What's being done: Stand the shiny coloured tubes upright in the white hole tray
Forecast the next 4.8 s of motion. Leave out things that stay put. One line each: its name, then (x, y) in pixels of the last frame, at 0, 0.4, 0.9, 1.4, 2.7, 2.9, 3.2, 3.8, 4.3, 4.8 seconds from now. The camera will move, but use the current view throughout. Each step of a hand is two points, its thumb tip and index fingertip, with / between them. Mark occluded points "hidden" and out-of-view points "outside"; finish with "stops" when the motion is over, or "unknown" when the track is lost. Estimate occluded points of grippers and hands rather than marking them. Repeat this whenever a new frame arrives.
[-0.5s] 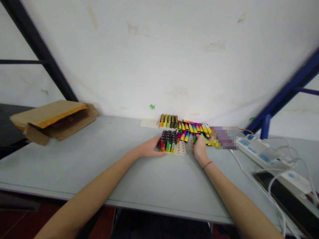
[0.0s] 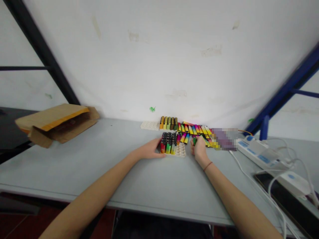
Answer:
green and gold lighter: (193, 140) (192, 138) (190, 137) (180, 140) (178, 139) stops
silver and gold lighter: (179, 137) (179, 137) (179, 137) hidden (179, 137) (181, 140) (181, 139) (186, 146) (191, 144) (192, 138)
left hand: (166, 156)/(168, 139) (166, 156)/(168, 139) (166, 156)/(169, 139) (165, 156)/(168, 140) (160, 156)/(161, 140) (160, 156)/(161, 140) (160, 156)/(161, 140) (161, 155)/(161, 140) (165, 152)/(163, 140) (165, 152)/(165, 138)

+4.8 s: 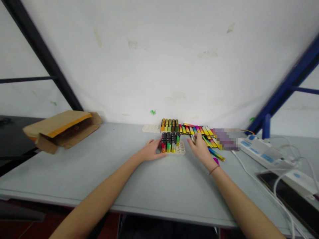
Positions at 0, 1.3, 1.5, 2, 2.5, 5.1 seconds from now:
silver and gold lighter: (193, 139) (195, 142) (195, 141) (195, 141) (193, 138) (178, 142)
blue and gold lighter: (216, 155) (216, 155) (216, 155) (216, 155) (216, 155) (192, 144)
right hand: (189, 139)/(191, 138) (197, 136)/(195, 144) (197, 136)/(195, 144) (197, 136)/(196, 144) (188, 136)/(188, 136) (191, 139)/(188, 148)

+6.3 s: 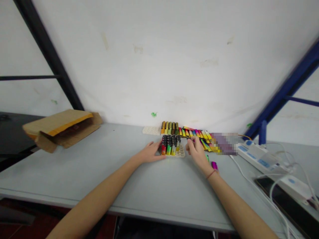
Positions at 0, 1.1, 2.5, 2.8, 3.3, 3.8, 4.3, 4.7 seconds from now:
blue and gold lighter: (192, 141) (179, 147) stops
green and gold lighter: (208, 159) (208, 159) (197, 142) (190, 147) (196, 145) (197, 145) (197, 145) (192, 144)
right hand: (189, 140)/(188, 142) (202, 148)/(207, 152) (193, 138)/(195, 149) (188, 139)/(186, 142) (196, 137)/(196, 148) (198, 138)/(196, 148) (198, 138)/(197, 147) (193, 136)/(191, 144)

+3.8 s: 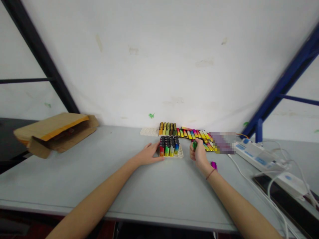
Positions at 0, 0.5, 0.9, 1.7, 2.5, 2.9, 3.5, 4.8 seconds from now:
green and gold lighter: (195, 145) (195, 146) (190, 144) (178, 150) stops
magenta and gold lighter: (214, 166) (214, 166) (214, 166) (214, 166) (207, 168) (193, 151) (187, 147) (194, 148)
right hand: (196, 138)/(195, 148) (196, 138)/(195, 147) (191, 137)/(189, 144) (179, 149)/(176, 146) (199, 160)/(202, 162) (190, 144)/(189, 146) (187, 138)/(189, 149) (198, 139)/(194, 149)

